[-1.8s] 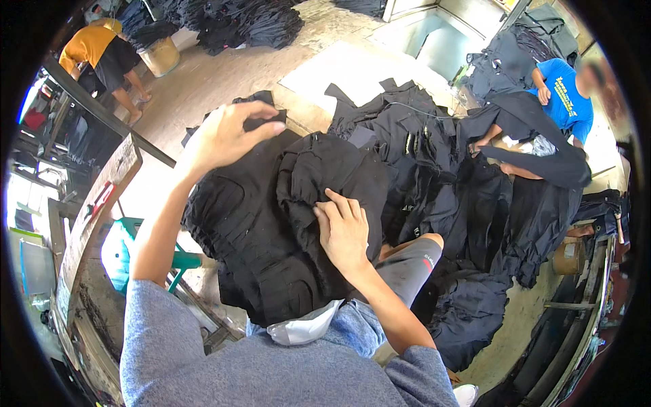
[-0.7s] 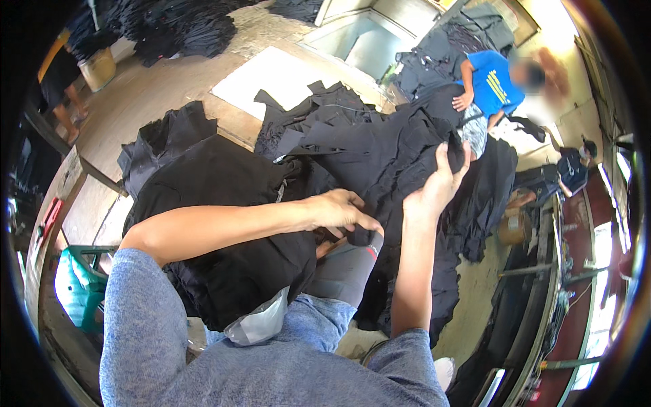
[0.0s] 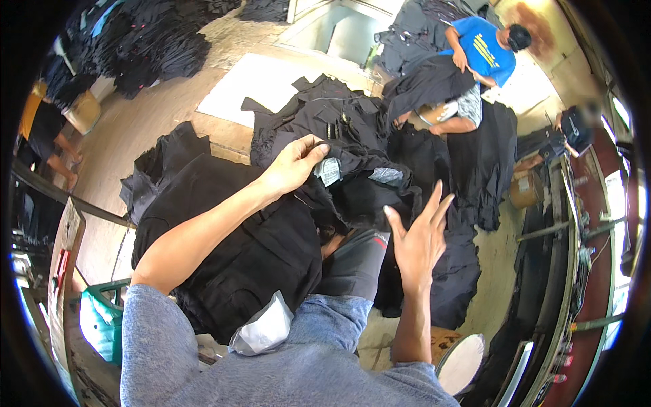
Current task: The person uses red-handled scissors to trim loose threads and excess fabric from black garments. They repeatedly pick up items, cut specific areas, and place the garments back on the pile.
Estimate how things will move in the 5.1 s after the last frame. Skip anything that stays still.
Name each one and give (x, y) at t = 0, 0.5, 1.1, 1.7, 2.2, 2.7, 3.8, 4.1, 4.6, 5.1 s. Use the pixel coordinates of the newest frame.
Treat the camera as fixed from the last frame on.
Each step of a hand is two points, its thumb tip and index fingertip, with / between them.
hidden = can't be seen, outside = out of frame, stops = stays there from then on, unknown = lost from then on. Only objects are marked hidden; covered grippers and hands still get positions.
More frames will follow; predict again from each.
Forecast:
black trousers: (358, 193) (357, 226) (358, 231) (520, 197) (525, 260) hidden hidden hidden hidden hidden
black trousers: (239, 249) (239, 249) (239, 249) (239, 249) (239, 249) (239, 249) (264, 223) (261, 217) (287, 143) (162, 55)
translucent white plastic bag: (263, 328) (263, 328) (263, 328) (263, 328) (263, 328) (263, 328) (345, 255) (348, 255) (359, 158) (225, 6)
left hand: (328, 148)/(329, 154) (342, 181)/(343, 188) (328, 211)/(334, 190) (202, 137)/(210, 132) (167, 247)/(161, 213) (177, 283)/(179, 241) (212, 191)/(213, 181) (224, 172)/(209, 171) (247, 70)/(229, 72) (107, 53)/(103, 47)
right hand: (390, 208)/(443, 184) (342, 200)/(343, 192) (343, 206)/(345, 191) (586, 184)/(589, 185) (547, 252)/(555, 240) (272, 258)/(264, 231) (315, 184)/(299, 177) (311, 191)/(295, 177) (341, 101)/(344, 79) outside

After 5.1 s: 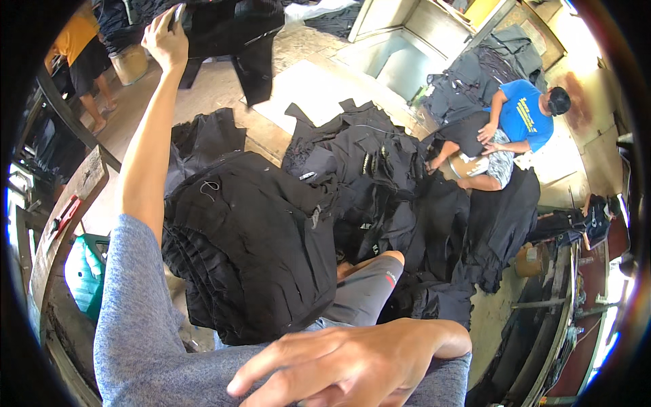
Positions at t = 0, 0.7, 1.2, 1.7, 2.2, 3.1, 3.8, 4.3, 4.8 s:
black trousers: (232, 36) (196, 144) (196, 144) (196, 144) (196, 144) (196, 144) hidden hidden hidden
black trousers: (254, 244) (254, 244) (264, 228) (308, 222) (302, 223) (206, 45) (232, 147) stops
black trousers: hidden hidden hidden (242, 291) (242, 291) (242, 291) (242, 291) (279, 230) (292, 226)
left hand: (179, 13)/(176, 5) (162, 170)/(163, 157) (220, 249)/(235, 212) (250, 196)/(261, 168) (270, 195)/(288, 162) (169, 2)/outside (223, 195)/(244, 154) (227, 193)/(245, 169) (272, 168)/(250, 173)
right hand: outside (226, 293)/(238, 236) (270, 264)/(270, 243) (348, 185)/(362, 191) (344, 186)/(356, 188) (323, 257)/(326, 241) (223, 290)/(237, 247) (343, 209)/(340, 194) (362, 193)/(356, 181)

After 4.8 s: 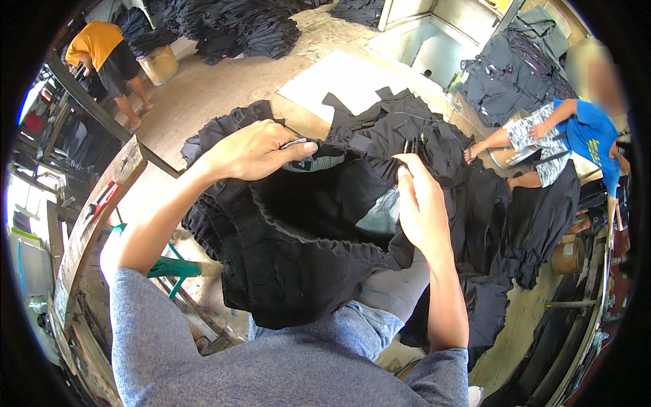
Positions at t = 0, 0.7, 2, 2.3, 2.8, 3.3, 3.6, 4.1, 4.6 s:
black trousers: (331, 203) (332, 112) (233, 131) stops
black trousers: (280, 280) (280, 280) (280, 280) (280, 280) (292, 205) (329, 208) (330, 198) (333, 204) (317, 122)
left hand: (311, 148)/(289, 155) (285, 39)/(282, 39) (250, 223)/(274, 186) (227, 220)/(263, 187) (245, 196)/(254, 190) (277, 179)/(297, 153) (273, 157)/(293, 135) (272, 172)/(303, 154) (282, 63)/(299, 53)
right hand: (400, 172)/(394, 161) (421, 194)/(436, 167) (289, 258)/(286, 250) (295, 243)/(299, 236) (258, 249)/(276, 210) (391, 179)/(388, 153) (399, 166)/(396, 140) (399, 170)/(395, 142) (374, 167)/(390, 130)

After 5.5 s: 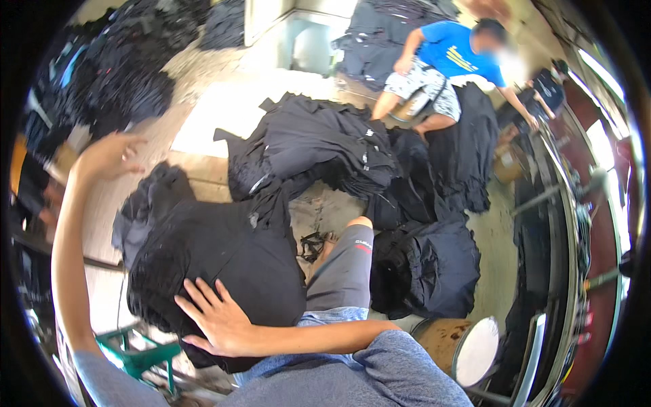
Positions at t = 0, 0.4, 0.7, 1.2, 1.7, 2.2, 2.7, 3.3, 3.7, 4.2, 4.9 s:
black trousers: (229, 270) (229, 270) (226, 260) (284, 218) (282, 226) (266, 234) (264, 234) (283, 155) (129, 98) (137, 203) (151, 195)
black trousers: hidden hidden hidden (218, 303) (218, 303) (218, 303) (218, 303) (218, 303) (218, 303) (218, 303) (236, 267)
stack of black trousers: (222, 283) (222, 283) (222, 283) (222, 283) (222, 283) (222, 283) (222, 283) (222, 283) (222, 283) (222, 283) (234, 277)
left hand: (132, 179)/(136, 147) (188, 291)/(200, 250) (192, 282)/(196, 253) (222, 226)/(220, 192) (239, 201)/(238, 207) (236, 195)/(234, 211) (241, 214)/(232, 225) (209, 135)/(214, 126) (87, 118)/(85, 101) (111, 250)/(106, 240) (195, 230)/(184, 213)
right hand: (192, 334)/(184, 294) (219, 316)/(206, 288) (236, 259)/(235, 250) (286, 160)/(302, 162) (283, 174)/(297, 175) (259, 247)/(239, 223) (251, 219)/(249, 194) (336, 115)/(330, 109) (159, 41)/(160, 35) (200, 214)/(201, 189) (299, 244)/(288, 258)

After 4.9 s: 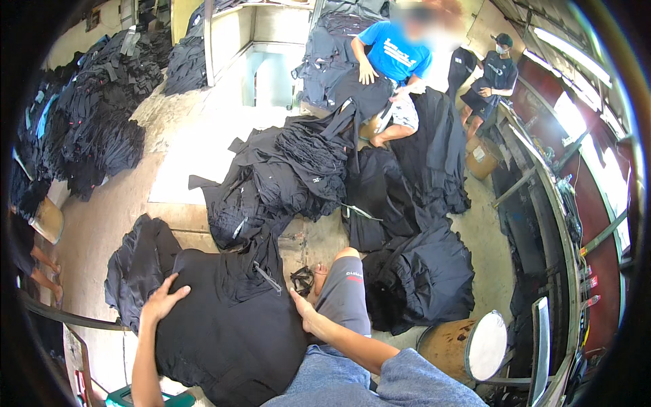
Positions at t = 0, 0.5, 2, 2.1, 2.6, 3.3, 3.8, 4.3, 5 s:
black trousers: (234, 321) (242, 321) (268, 287) (268, 287) (257, 302) (252, 290) (142, 178) (131, 300) (131, 300)
stack of black trousers: (234, 331) (245, 330) (255, 356) stops
left hand: (188, 290)/(174, 273) (184, 296)/(173, 282) (243, 376)/(245, 322) (235, 381)/(240, 329) (216, 297)/(218, 287) (215, 254)/(207, 229) (85, 133)/(83, 133) (115, 266)/(99, 252) (247, 357)/(245, 322)
right hand: (290, 287)/(282, 301) (293, 268)/(283, 279) (253, 346)/(241, 305) (258, 354)/(245, 310) (255, 327)/(250, 297) (261, 238)/(262, 230) (288, 263)/(285, 246) (249, 350)/(244, 309) (270, 358)/(260, 331)

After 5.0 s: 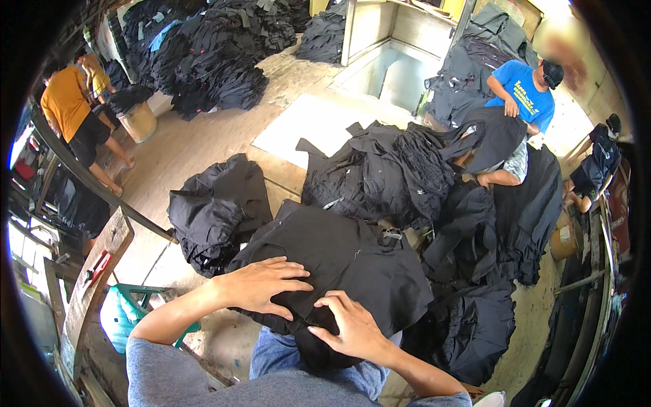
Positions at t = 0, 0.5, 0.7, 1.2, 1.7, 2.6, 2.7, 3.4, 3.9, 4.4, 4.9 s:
black trousers: (336, 265) (331, 283) (342, 273) (356, 256) (357, 252) (353, 257) (351, 253) (368, 272) (369, 275) (341, 177) (208, 133)
left hand: (292, 320)/(309, 288) (300, 273)/(305, 240) (297, 254)/(310, 219) (302, 235)/(317, 206) (315, 210)/(314, 207) (306, 232)/(325, 215) (315, 228)/(332, 213) (344, 239)/(359, 232) (347, 244)/(359, 239) (315, 114)/(313, 104) (157, 88)/(159, 79)
right hand: (313, 330)/(319, 303) (386, 282)/(381, 269) (400, 255)/(396, 240) (412, 226)/(406, 212) (413, 228)/(411, 212) (401, 229)/(401, 211) (386, 237)/(383, 215) (368, 224)/(372, 216) (365, 240)/(367, 233) (420, 227)/(432, 209) (371, 269)/(376, 255)

